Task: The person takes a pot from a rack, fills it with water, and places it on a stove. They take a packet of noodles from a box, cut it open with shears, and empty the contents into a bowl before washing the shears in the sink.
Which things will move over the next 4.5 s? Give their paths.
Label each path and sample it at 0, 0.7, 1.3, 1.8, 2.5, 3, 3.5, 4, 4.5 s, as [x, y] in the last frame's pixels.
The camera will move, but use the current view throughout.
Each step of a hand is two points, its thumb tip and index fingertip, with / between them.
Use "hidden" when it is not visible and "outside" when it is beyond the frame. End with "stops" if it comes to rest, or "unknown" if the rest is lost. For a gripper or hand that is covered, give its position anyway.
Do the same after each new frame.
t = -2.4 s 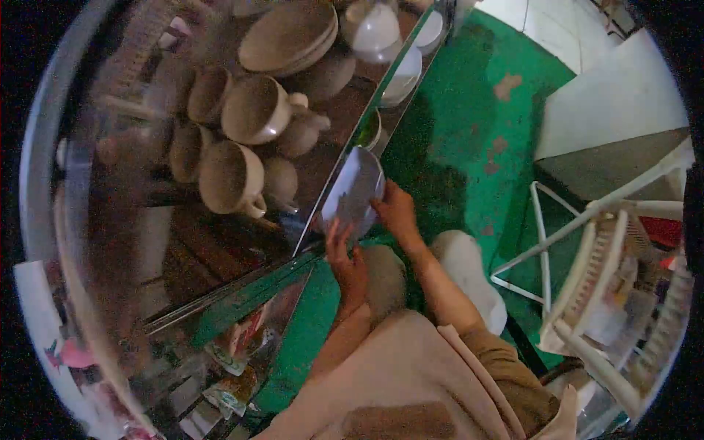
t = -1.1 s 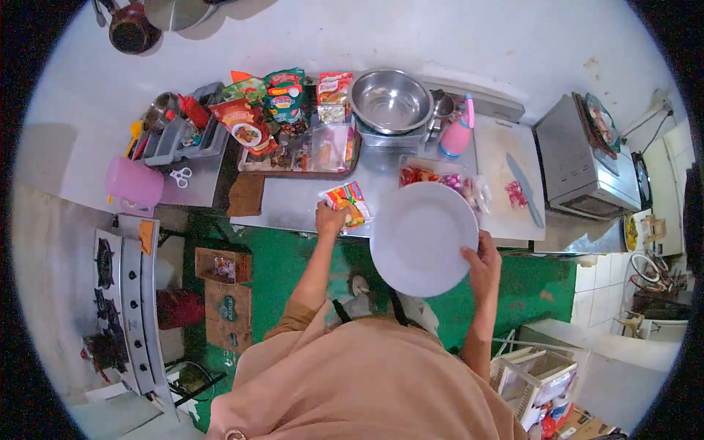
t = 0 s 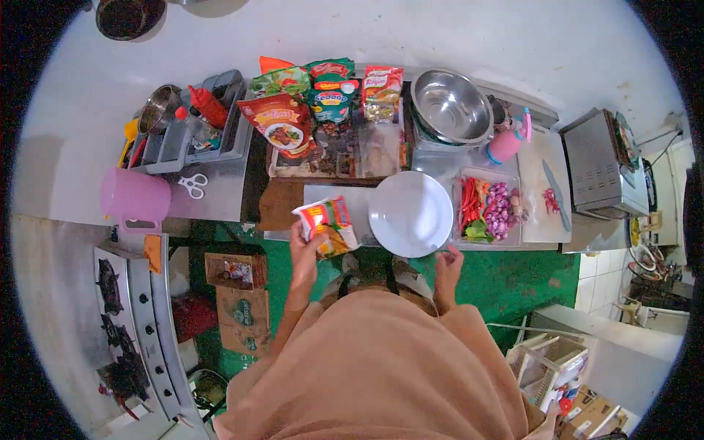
instant noodle packet: [328, 227] [278, 232] [306, 223] [408, 234] [214, 282] [166, 284] [171, 275] [184, 284] [197, 289]
white kitchen shears: [191, 185] [191, 185] [191, 185] [191, 185] [191, 185] [188, 192] [190, 245] [179, 269] [201, 280]
left hand: [322, 234]/[306, 221] [272, 220]/[272, 212] [308, 235]/[296, 212] [409, 247]/[397, 220] [203, 297]/[208, 284] [156, 299]/[164, 284] [167, 290]/[171, 281] [180, 295]/[183, 288] [195, 299]/[197, 294]
right hand: [437, 252]/[442, 249] [279, 212]/[282, 207] [327, 200]/[333, 199] [417, 212]/[417, 206] [187, 217]/[195, 213] [194, 192]/[200, 184] [197, 254]/[203, 251] [184, 279]/[190, 264] [206, 288]/[212, 278]

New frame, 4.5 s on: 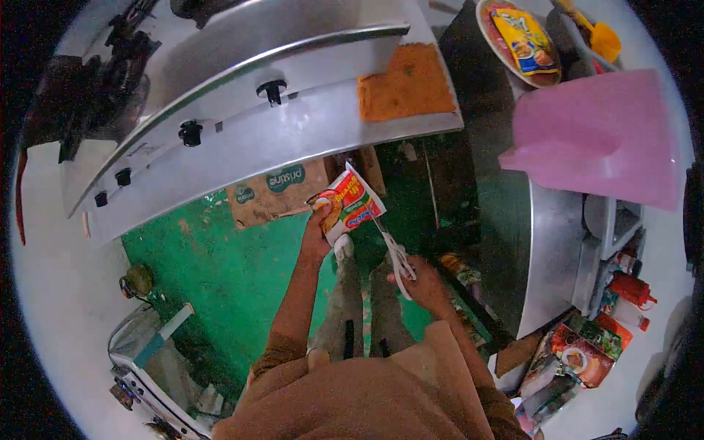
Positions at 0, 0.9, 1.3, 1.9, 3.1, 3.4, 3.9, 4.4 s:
instant noodle packet: [348, 203] [341, 204] [343, 206] [339, 207] [324, 208] [332, 235] [472, 320] [495, 418]
white kitchen shears: [395, 253] [378, 232] [376, 226] [363, 207] [375, 212] [433, 260] [551, 271] [550, 280]
left hand: [326, 207]/[334, 198] [326, 206]/[329, 199] [329, 208]/[330, 201] [323, 211]/[323, 201] [306, 207]/[313, 204] [316, 228]/[330, 224] [445, 274]/[496, 278] [533, 389]/[538, 389]
right hand: [390, 278]/[403, 267] [380, 247]/[385, 240] [371, 237]/[382, 235] [361, 223]/[367, 222] [371, 222]/[380, 221] [440, 286]/[449, 271] [545, 298]/[558, 291] outside

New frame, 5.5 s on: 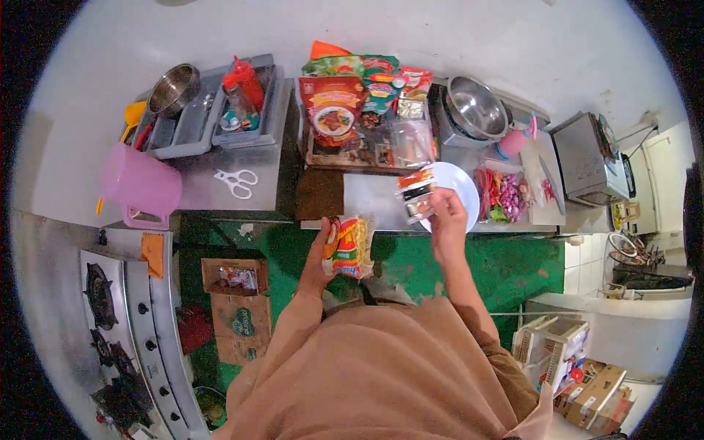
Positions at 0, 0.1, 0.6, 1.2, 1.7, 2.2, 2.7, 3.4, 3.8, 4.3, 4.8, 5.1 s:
instant noodle packet: [348, 245] [361, 242] [378, 235] [375, 242] [342, 233] [240, 231] [215, 208] [209, 191] [206, 190] [328, 197] [368, 191] [365, 192]
white kitchen shears: [234, 181] [234, 181] [234, 181] [234, 181] [234, 181] [234, 181] [228, 183] [246, 175] stops
clear sauce and oil sachet: [417, 195] [436, 193] [439, 198] [436, 187] stops
silver foil seasoning sachet: hidden hidden hidden [395, 229] [439, 198] [438, 198] [438, 198] [438, 198] [438, 198] [438, 198] [438, 198] [448, 209]
left hand: [321, 219]/[348, 219] [335, 215]/[361, 217] [356, 208]/[380, 209] [348, 219]/[372, 218] [312, 227]/[331, 215] [219, 247]/[206, 231] [199, 206]/[200, 204] [200, 182]/[188, 174] [214, 190]/[196, 170] [340, 202]/[313, 163] [390, 192]/[356, 169] [448, 196]/[438, 178]
right hand: [435, 195]/[431, 193] [455, 193]/[452, 192] [447, 201]/[448, 176] [423, 231]/[411, 232] [439, 197]/[453, 178] [235, 226]/[233, 205] [238, 192]/[237, 180] [262, 182]/[264, 174] [266, 195]/[267, 184] [374, 206]/[374, 201] [453, 202]/[460, 195] [458, 192]/[457, 185]

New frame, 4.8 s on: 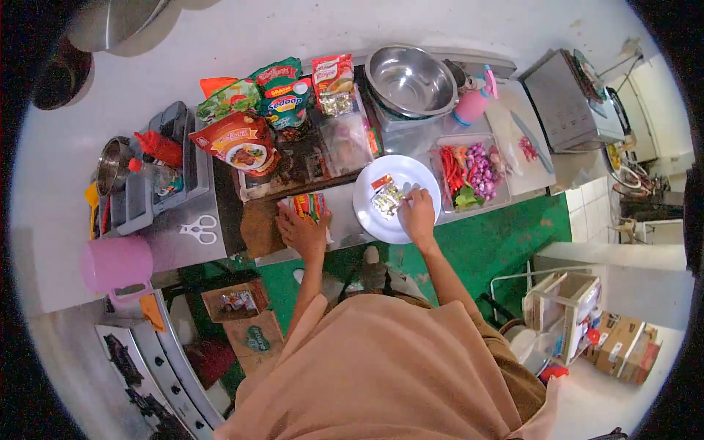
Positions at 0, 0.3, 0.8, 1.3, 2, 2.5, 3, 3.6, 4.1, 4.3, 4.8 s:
white kitchen shears: [197, 229] [197, 229] [197, 229] [197, 229] [192, 231] [195, 268] [208, 328] [218, 322] stops
silver foil seasoning sachet: [388, 199] [390, 220] [419, 209] [334, 219] [191, 332] [185, 336] [195, 334] [204, 330] [207, 328] [210, 327] [214, 327]
left hand: [326, 211]/[282, 201] [382, 210]/[369, 190] [338, 227]/[337, 220] [276, 268]/[293, 250] [185, 341]/[184, 333] [182, 344]/[179, 339] [192, 339]/[191, 337] [200, 333]/[199, 331] [204, 330]/[202, 329] [209, 328]/[207, 327] [212, 329]/[213, 325]
right hand: [405, 201]/[411, 191] [393, 203]/[391, 195] [422, 199]/[423, 193] [323, 213]/[323, 205] [204, 238]/[203, 227] [202, 274]/[206, 270] [211, 339]/[212, 322] [221, 326]/[219, 318] stops

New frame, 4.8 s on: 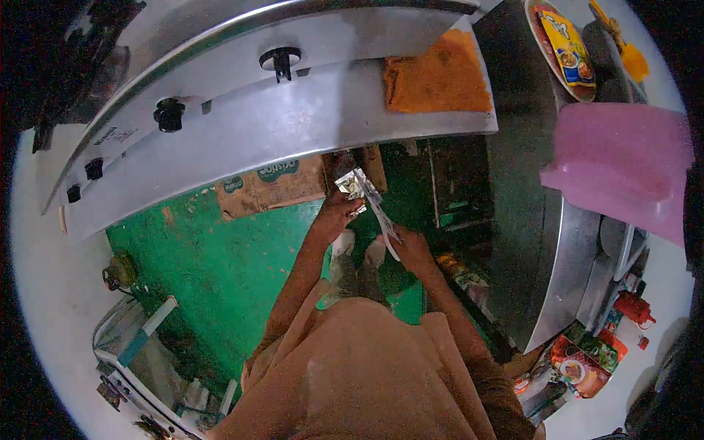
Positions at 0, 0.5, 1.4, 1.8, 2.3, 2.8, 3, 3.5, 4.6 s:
white kitchen shears: [384, 222] [372, 203] [558, 316] [570, 329] stops
clear sauce and oil sachet: [496, 413] [496, 413] [496, 413] [496, 413] [496, 413] [500, 416] [517, 420] stops
silver foil seasoning sachet: [353, 188] [343, 178] [481, 308] [551, 389] [502, 434] [498, 427] [498, 426] [499, 423] [496, 429]
left hand: [360, 202]/[364, 199] [340, 187]/[342, 182] [471, 334]/[480, 304] [552, 392]/[554, 383] [508, 432]/[506, 431] [503, 426]/[502, 424] [502, 426]/[501, 423] stops
right hand: [388, 236]/[390, 231] [368, 211]/[378, 216] [553, 339]/[568, 333] [561, 353]/[572, 348] outside/[489, 439] [495, 421]/[504, 418] [516, 426]/[518, 422] [499, 428]/[500, 424] [496, 434]/[497, 432]

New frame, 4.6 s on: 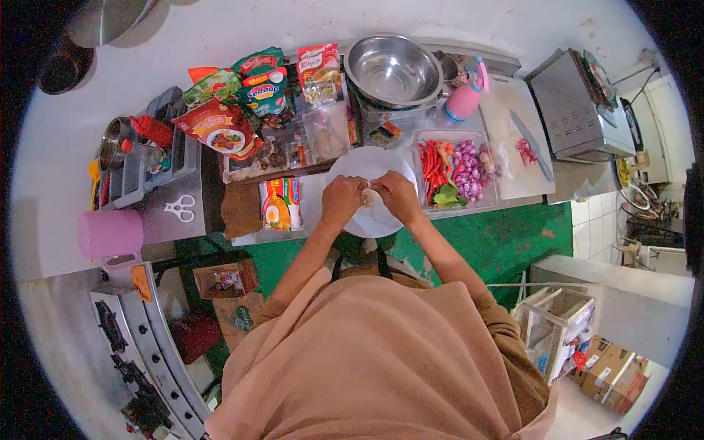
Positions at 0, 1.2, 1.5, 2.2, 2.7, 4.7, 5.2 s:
silver foil seasoning sachet: [367, 189] [366, 191] [364, 191] [363, 193] [366, 195] [228, 289] hidden
left hand: [364, 188]/[361, 186] [358, 190]/[355, 185] [360, 189]/[356, 184] [357, 190]/[355, 187] [363, 194]/[359, 191] [231, 299]/[230, 295] [226, 294]/[229, 290]
right hand: [377, 187]/[375, 185] [380, 186]/[378, 184] [376, 185]/[376, 182] [377, 188]/[375, 186] [377, 191]/[376, 188] [281, 294]/[283, 288] [271, 288]/[272, 286]

